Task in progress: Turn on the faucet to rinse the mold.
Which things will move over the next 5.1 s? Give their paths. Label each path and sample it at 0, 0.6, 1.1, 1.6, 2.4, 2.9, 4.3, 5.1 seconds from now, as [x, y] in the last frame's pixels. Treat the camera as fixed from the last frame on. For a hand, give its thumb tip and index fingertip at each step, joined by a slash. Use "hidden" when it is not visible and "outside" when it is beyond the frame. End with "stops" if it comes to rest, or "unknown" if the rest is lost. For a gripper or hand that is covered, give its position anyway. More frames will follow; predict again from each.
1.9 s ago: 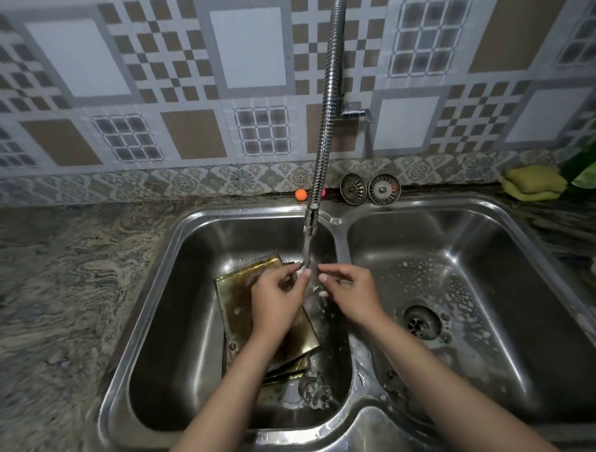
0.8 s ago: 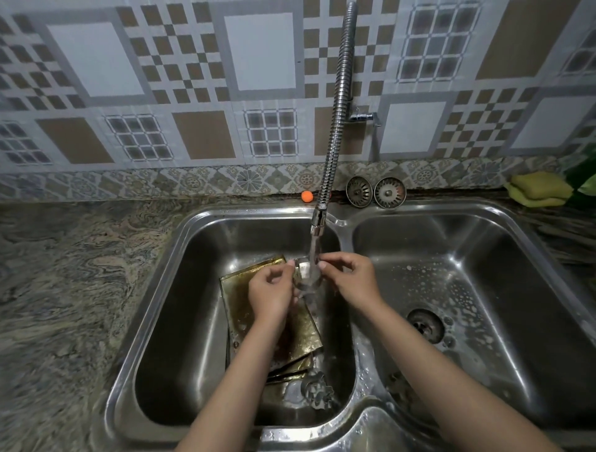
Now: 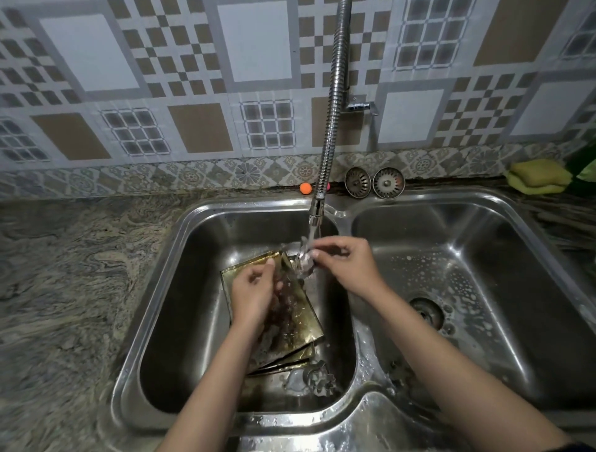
small metal cutter mold: [304, 263] [406, 378] [404, 372] stops
small metal cutter mold: hidden [328, 377] [329, 327] [307, 309] [312, 296] [305, 278] [311, 265] [423, 320]
left hand: [271, 261]/[276, 271] [312, 379]/[314, 384] [310, 334]/[314, 332] [299, 315]/[295, 307] [291, 350]/[305, 349] [298, 276]/[296, 263] [300, 254]/[302, 254] [313, 346]/[315, 353]
right hand: [312, 254]/[309, 244] [420, 362]/[409, 368] [375, 297]/[370, 297] [315, 308]/[310, 301] [319, 295]/[317, 285] [315, 279]/[314, 266] [321, 263]/[319, 251] [399, 310]/[395, 295]

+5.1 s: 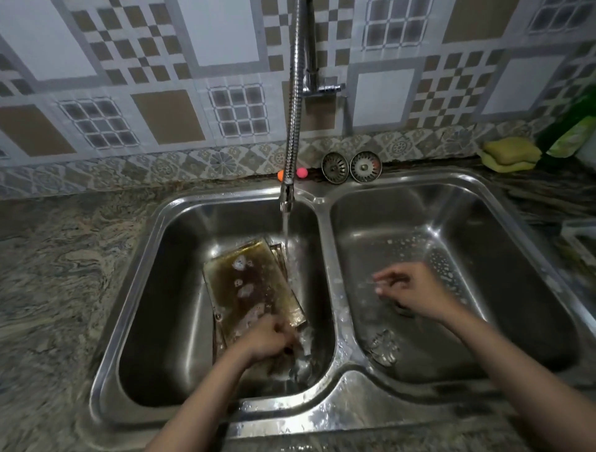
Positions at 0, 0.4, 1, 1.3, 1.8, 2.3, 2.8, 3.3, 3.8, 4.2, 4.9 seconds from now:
small metal cutter mold: [399, 300] [382, 356] hidden hidden hidden hidden hidden hidden hidden hidden hidden
small metal cutter mold: hidden [310, 367] [308, 317] [292, 272] [289, 249] [269, 256] [295, 252] [290, 253] [275, 258] [329, 245] [381, 352]
left hand: [294, 332]/[297, 339] [300, 373]/[310, 378] [302, 328]/[300, 328] [282, 283]/[286, 279] [278, 252]/[279, 241] [257, 258]/[257, 249] [279, 251]/[281, 244] [275, 249]/[277, 242] [259, 248]/[260, 243] [289, 228]/[298, 227] [284, 369]/[287, 374]
right hand: [376, 292]/[371, 277] [391, 352]/[381, 350] [346, 296]/[340, 287] [302, 275]/[296, 258] [302, 252]/[300, 238] [281, 256]/[278, 243] [306, 249]/[303, 238] [302, 251]/[300, 240] [286, 253]/[286, 243] [345, 244]/[342, 234] [392, 345]/[383, 347]

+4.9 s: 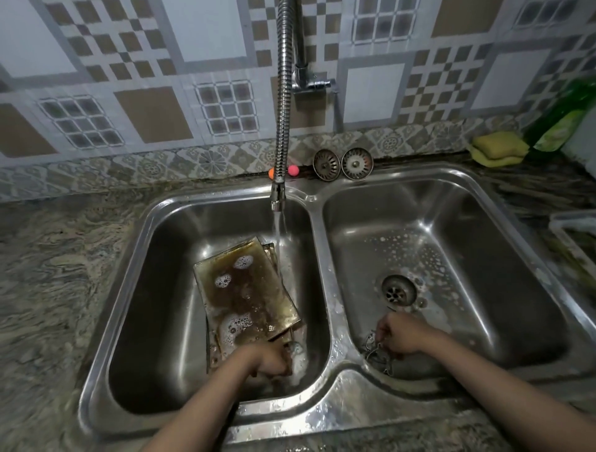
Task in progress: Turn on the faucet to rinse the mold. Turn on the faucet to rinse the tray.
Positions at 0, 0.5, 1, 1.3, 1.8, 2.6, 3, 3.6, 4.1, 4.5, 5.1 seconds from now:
small metal cutter mold: hidden [298, 329] [281, 264] [279, 248] [283, 244] [263, 249] [272, 246] [284, 246] [257, 254] [362, 286] [367, 334]
left hand: [280, 368]/[283, 374] [282, 348]/[288, 341] [268, 275]/[271, 269] [269, 253]/[271, 239] [273, 247]/[271, 238] [253, 251]/[250, 245] [262, 251]/[258, 246] [270, 250]/[268, 248] [239, 259]/[240, 255] [234, 321]/[226, 321] [231, 317]/[219, 310]
right hand: [387, 341]/[378, 343] [363, 290]/[358, 288] [294, 257]/[289, 249] [295, 246]/[293, 239] [301, 239]/[299, 231] [285, 246]/[280, 236] [293, 246]/[290, 237] [303, 242]/[299, 233] [279, 249]/[280, 239] [383, 272]/[376, 268] [375, 300]/[371, 297]

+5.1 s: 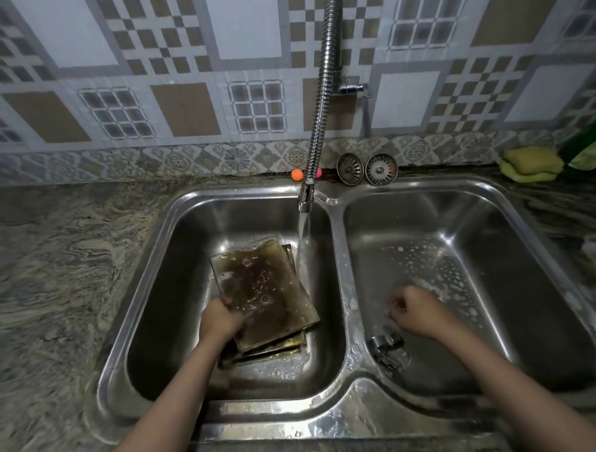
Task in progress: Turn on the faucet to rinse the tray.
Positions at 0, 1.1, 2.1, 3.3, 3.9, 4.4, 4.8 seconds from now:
stained golden baking tray: [264, 294] [306, 243] [310, 253] [318, 245] [312, 245] [283, 248] [304, 260]
left hand: [246, 313]/[235, 305] [265, 264]/[267, 244] [272, 245]/[275, 226] [286, 244]/[291, 223] [271, 247]/[273, 229] [238, 256]/[238, 237] [265, 258]/[267, 250]
right hand: [392, 309]/[388, 306] [314, 277]/[306, 247] [293, 254]/[297, 229] [315, 219]/[325, 198] [302, 254]/[291, 228] [330, 260]/[323, 240] [331, 251]/[320, 230]

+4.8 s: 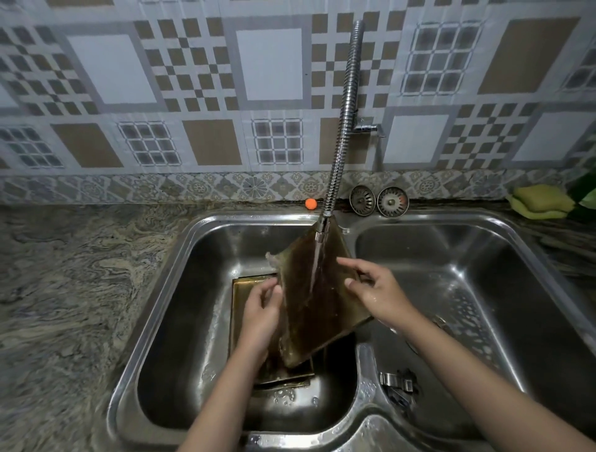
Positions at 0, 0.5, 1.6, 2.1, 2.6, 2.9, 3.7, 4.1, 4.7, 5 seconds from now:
stained golden baking tray: [319, 289] [281, 263] [322, 289] [300, 247] [335, 287] [308, 284] [350, 312] [457, 282] [424, 310] [416, 313]
stained golden baking tray: [266, 328] [266, 328] [266, 328] [266, 328] [266, 328] [266, 328] [266, 328] [266, 328] [285, 313] [285, 308]
left hand: [279, 285]/[282, 276] [272, 256]/[266, 233] [298, 286]/[292, 258] [283, 272]/[273, 248] [302, 289]/[295, 261] [274, 287]/[268, 259] [293, 310]/[296, 289] [273, 318]/[278, 310] [249, 332]/[243, 332] [245, 331]/[243, 315]
right hand: [345, 281]/[334, 259] [287, 310]/[272, 274] [320, 252]/[328, 227] [312, 240]/[322, 207] [317, 259]/[323, 233] [319, 284]/[322, 252] [380, 282]/[371, 259] [467, 248]/[462, 220] [383, 315]/[380, 286] [387, 299]/[393, 278]

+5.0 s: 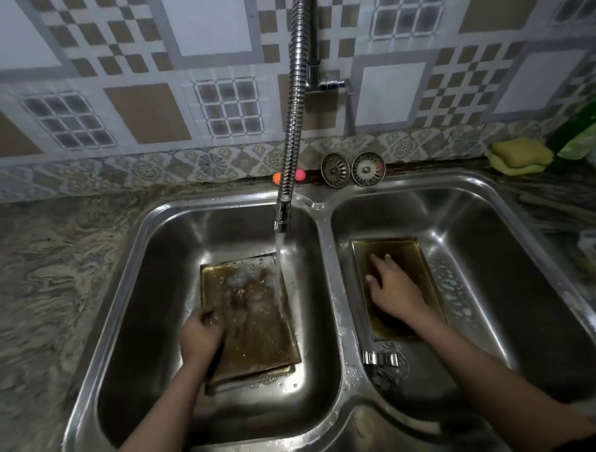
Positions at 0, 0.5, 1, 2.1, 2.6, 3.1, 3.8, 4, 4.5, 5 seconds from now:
stained golden baking tray: [250, 317] [236, 319] [260, 299] [263, 311] [271, 322] [237, 312] [236, 304] [197, 327] [250, 309] [302, 318]
left hand: [219, 327]/[215, 310] [215, 279]/[213, 256] [217, 288]/[216, 265] [237, 285]/[238, 261] [243, 300]/[244, 279] [219, 309]/[218, 288] [248, 262]/[257, 244] [217, 247]/[235, 224] [239, 283]/[219, 250] [268, 298]/[256, 267]
right hand: [368, 275]/[372, 252] [284, 308]/[278, 272] [252, 281]/[244, 247] [251, 256]/[260, 222] [247, 294]/[238, 260] [272, 301]/[257, 272] [291, 281]/[268, 271] [272, 302]/[261, 291] [295, 272]/[284, 250] [298, 282]/[297, 246]

